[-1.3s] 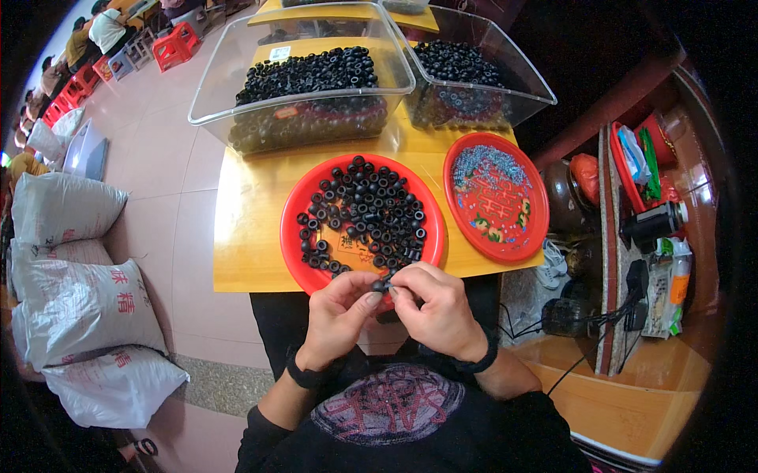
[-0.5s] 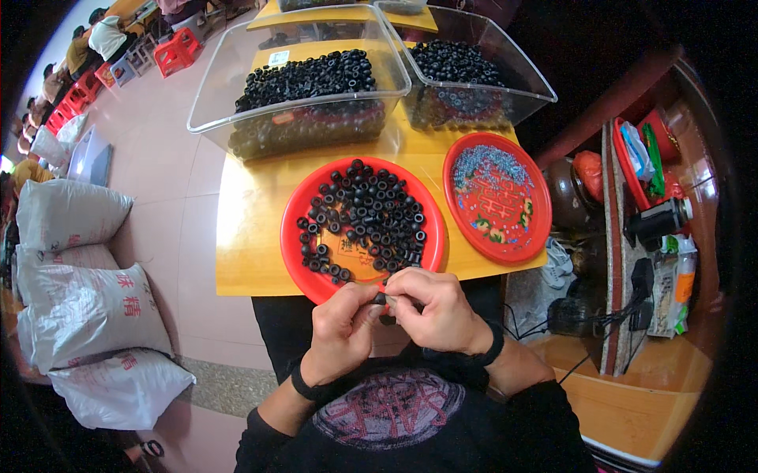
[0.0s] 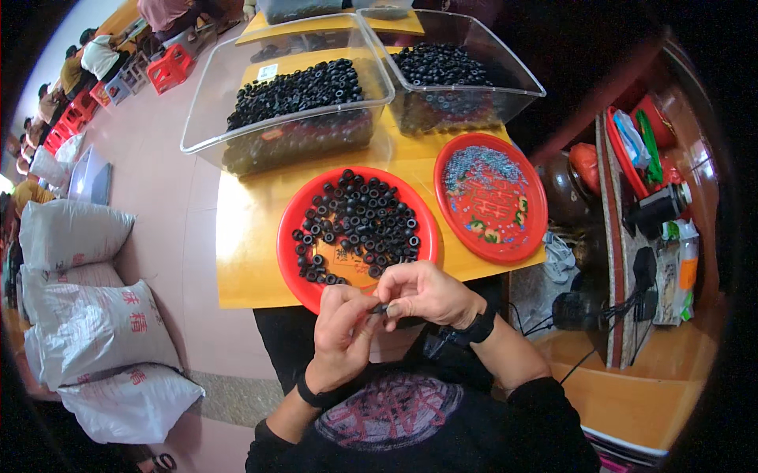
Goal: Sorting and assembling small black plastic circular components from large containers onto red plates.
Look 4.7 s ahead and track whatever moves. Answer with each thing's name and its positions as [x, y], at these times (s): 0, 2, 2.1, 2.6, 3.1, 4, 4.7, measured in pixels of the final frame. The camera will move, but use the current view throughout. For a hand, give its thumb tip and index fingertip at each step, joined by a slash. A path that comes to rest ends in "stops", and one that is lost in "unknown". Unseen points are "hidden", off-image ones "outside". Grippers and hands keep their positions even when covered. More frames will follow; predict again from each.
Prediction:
left hand: [376, 315]/[375, 302] [377, 328]/[386, 311] [379, 327]/[386, 311] [374, 323]/[374, 306] [374, 324]/[372, 307] [379, 317]/[381, 294] [351, 301]/[359, 287]
right hand: [388, 310]/[381, 302] [371, 226]/[361, 208] [367, 244]/[345, 220] [427, 243]/[417, 230] [488, 192]/[482, 169] [507, 248]/[503, 245] [506, 238]/[506, 236]

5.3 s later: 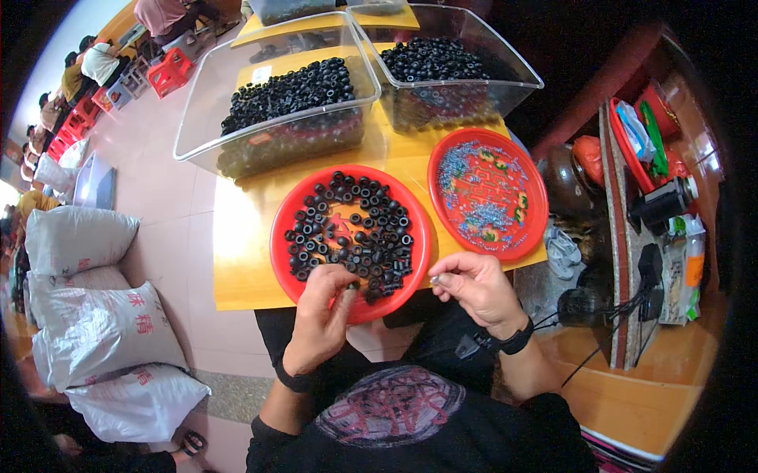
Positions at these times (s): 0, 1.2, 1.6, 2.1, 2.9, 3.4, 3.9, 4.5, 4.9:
small black plastic wheel: [353, 285] [330, 305] [314, 295] [331, 300] [347, 305] [349, 304] [354, 304] [356, 313] [355, 315]
left hand: [353, 295]/[355, 281] [329, 315]/[329, 295] [309, 304]/[310, 284] [326, 309]/[327, 286] [342, 316]/[342, 293] [343, 312]/[346, 292] [349, 312]/[351, 294] [354, 324]/[353, 307] [356, 325]/[353, 306]
right hand: [440, 277]/[432, 273] [375, 297]/[380, 289] [357, 301]/[355, 297] [363, 293]/[352, 280] [371, 301]/[361, 292] [371, 306]/[361, 297] [373, 306]/[370, 299] [373, 316]/[371, 311] [370, 316]/[369, 311]

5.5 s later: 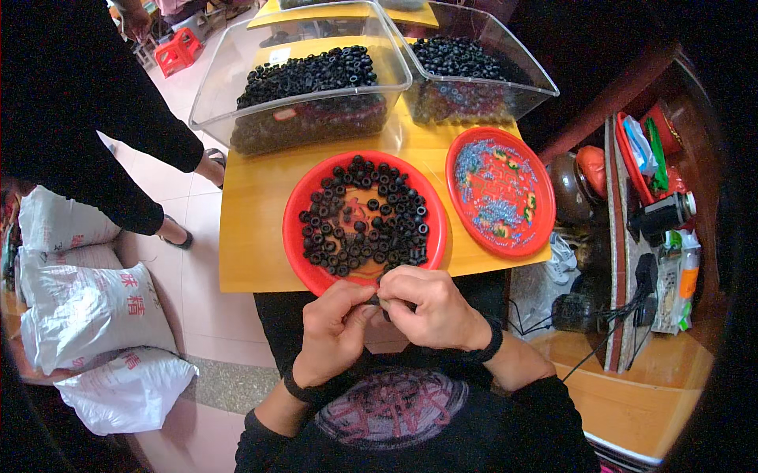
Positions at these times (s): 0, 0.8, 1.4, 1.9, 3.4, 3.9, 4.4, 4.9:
small black plastic wheel: hidden hidden hidden hidden hidden [361, 275] [355, 280] [347, 281]
left hand: [371, 307]/[373, 290] [378, 309]/[379, 297] [400, 306]/[405, 282] [354, 282]/[352, 265] [377, 284]/[382, 273] [362, 284]/[359, 271] [351, 285]/[352, 266] [337, 280]/[347, 269]
right hand: [390, 300]/[387, 299] [386, 305]/[363, 292] [387, 314]/[373, 317] [421, 241]/[406, 236] [530, 224]/[527, 219] [527, 221]/[525, 221] [517, 225]/[516, 225] [522, 224]/[517, 228]

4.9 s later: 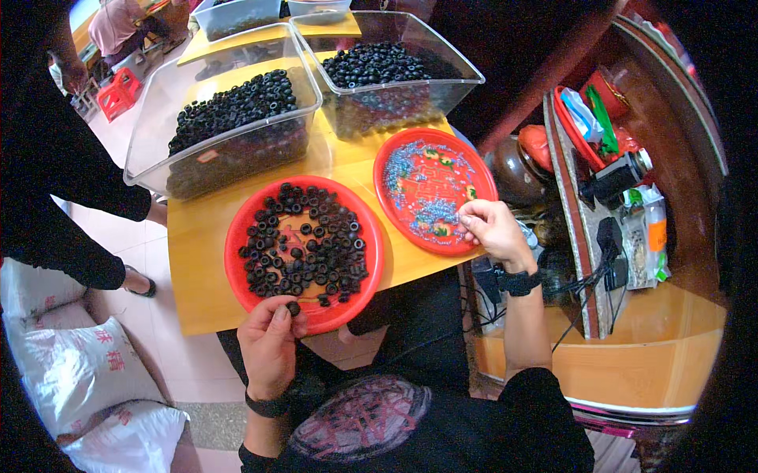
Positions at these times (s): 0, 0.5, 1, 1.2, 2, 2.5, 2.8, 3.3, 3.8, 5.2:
small black plastic wheel: [293, 309] [291, 309] [294, 308] [294, 308] [310, 318] [323, 324] [305, 320] [276, 314] [284, 309] [315, 306]
left hand: [282, 310]/[290, 297] [280, 308]/[290, 297] [282, 309]/[292, 297] [283, 310]/[291, 297] [316, 326]/[311, 305] [328, 332]/[319, 314] [325, 328]/[320, 317] [274, 320]/[265, 303] [283, 316]/[275, 300] [314, 314]/[314, 298]
right hand: [463, 219]/[458, 224] [484, 212]/[480, 210] [473, 225]/[468, 223] [464, 232]/[462, 230] [350, 301]/[345, 291] [337, 319]/[330, 313] [338, 330]/[324, 319] [345, 317]/[328, 294] [334, 298]/[325, 285] [339, 299]/[333, 288]

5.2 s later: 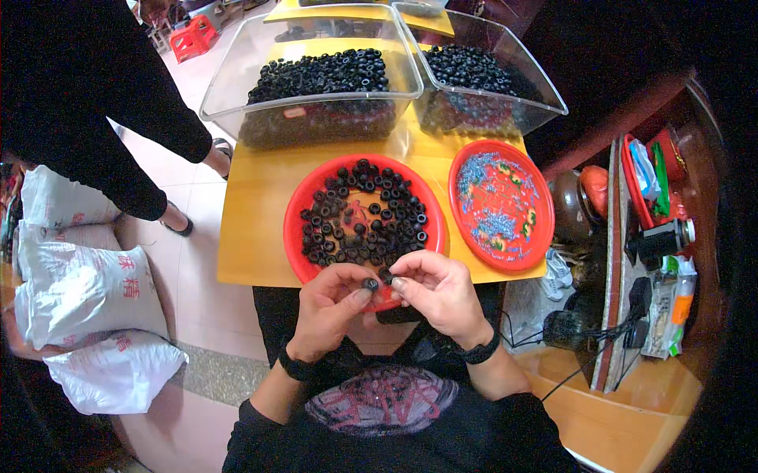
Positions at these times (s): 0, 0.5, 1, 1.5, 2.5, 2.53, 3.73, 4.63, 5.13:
left hand: [367, 291]/[370, 275] [369, 290]/[370, 272] [368, 299]/[370, 285] [365, 301]/[369, 286] [389, 307]/[394, 280] [393, 308]/[399, 280] [349, 280]/[348, 268] stops
right hand: [396, 283]/[392, 271] [393, 286]/[391, 273] [392, 292]/[386, 280] [384, 290]/[380, 286] [393, 312]/[372, 299] [391, 314]/[371, 304] [518, 214]/[507, 203] [497, 242]/[494, 242] [499, 239]/[494, 238]

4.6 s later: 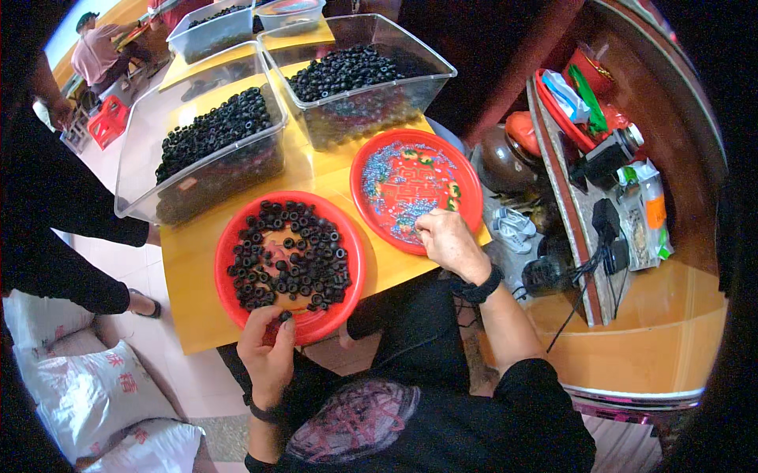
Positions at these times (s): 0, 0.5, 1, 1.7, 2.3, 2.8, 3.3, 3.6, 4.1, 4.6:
small black plastic wheel: [285, 316] [283, 318] [285, 320] [305, 326] [314, 329] [279, 327] [264, 325] [269, 324] [293, 318] [308, 312]
left hand: [288, 323]/[281, 314] [285, 323]/[280, 312] [286, 325]/[282, 315] [301, 336]/[301, 314] [316, 339]/[312, 319] [280, 335]/[278, 316] [257, 332]/[258, 313] [261, 331]/[262, 312] [284, 324]/[286, 306] [304, 320]/[306, 301]
right hand: [425, 230]/[423, 230] [427, 226]/[421, 226] [427, 227]/[421, 223] [337, 320]/[328, 310] [324, 333]/[318, 318] [322, 285]/[327, 274] [326, 300]/[322, 293] [336, 326]/[317, 305] [321, 301]/[319, 291] [326, 298]/[316, 297]

